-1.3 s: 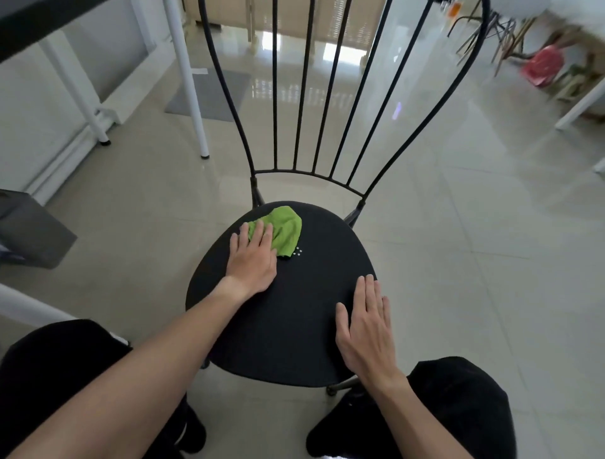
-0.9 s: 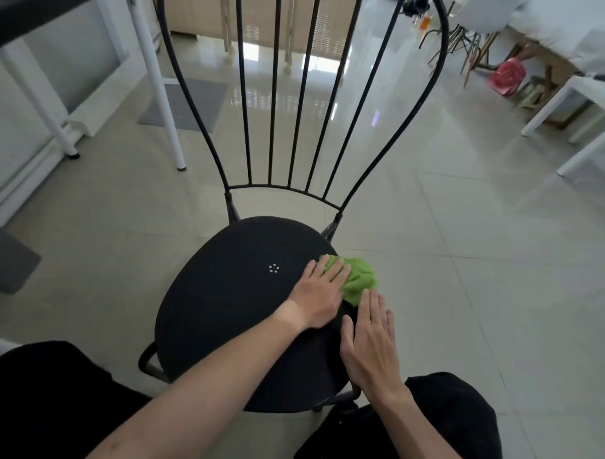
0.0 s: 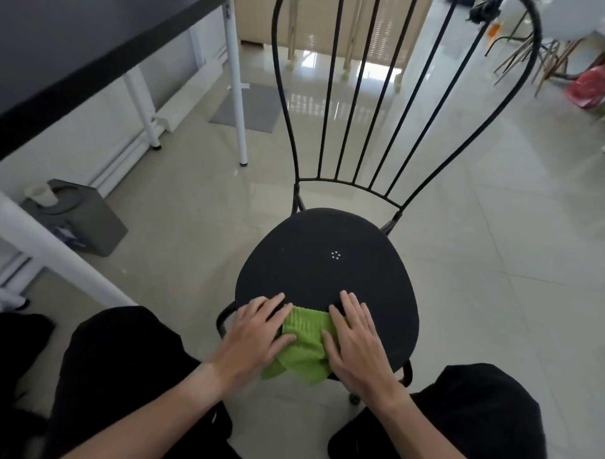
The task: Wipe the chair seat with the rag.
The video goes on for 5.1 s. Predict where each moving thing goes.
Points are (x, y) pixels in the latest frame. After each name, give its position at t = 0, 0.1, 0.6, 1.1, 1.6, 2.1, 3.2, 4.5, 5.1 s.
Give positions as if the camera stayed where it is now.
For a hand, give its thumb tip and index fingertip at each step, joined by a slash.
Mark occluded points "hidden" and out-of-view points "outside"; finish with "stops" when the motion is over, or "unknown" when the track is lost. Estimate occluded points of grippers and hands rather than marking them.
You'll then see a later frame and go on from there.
green rag: (302, 343) (302, 346) (301, 362) (334, 351) (318, 274) (314, 237) (357, 259) (344, 308) (336, 305)
left hand: (295, 334)/(289, 312) (298, 329)/(293, 315) (309, 335)/(312, 329) (334, 334)/(337, 327) (317, 214)/(318, 229) (358, 184)/(324, 209) (321, 289)/(322, 283) (340, 314)/(333, 286) (328, 316)/(325, 283)
right hand: (326, 330)/(331, 307) (325, 337)/(327, 324) (318, 317)/(322, 322) (351, 323)/(345, 320) (351, 273)/(362, 292) (318, 235)/(323, 213) (366, 305)/(384, 314) (359, 315)/(371, 294) (338, 321)/(361, 300)

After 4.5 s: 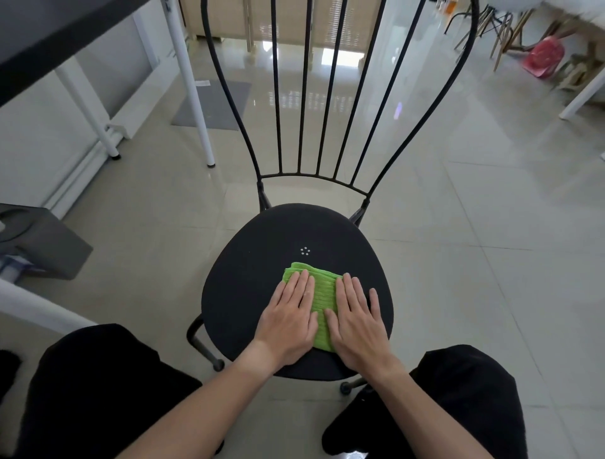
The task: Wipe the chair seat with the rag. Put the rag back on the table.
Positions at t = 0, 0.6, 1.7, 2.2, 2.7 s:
green rag: (317, 305) (308, 303) outside outside outside
left hand: (313, 312)/(304, 283) (300, 315)/(296, 281) outside/(10, 202) outside outside
right hand: (332, 310)/(343, 286) (310, 319)/(334, 294) (23, 235)/outside outside outside

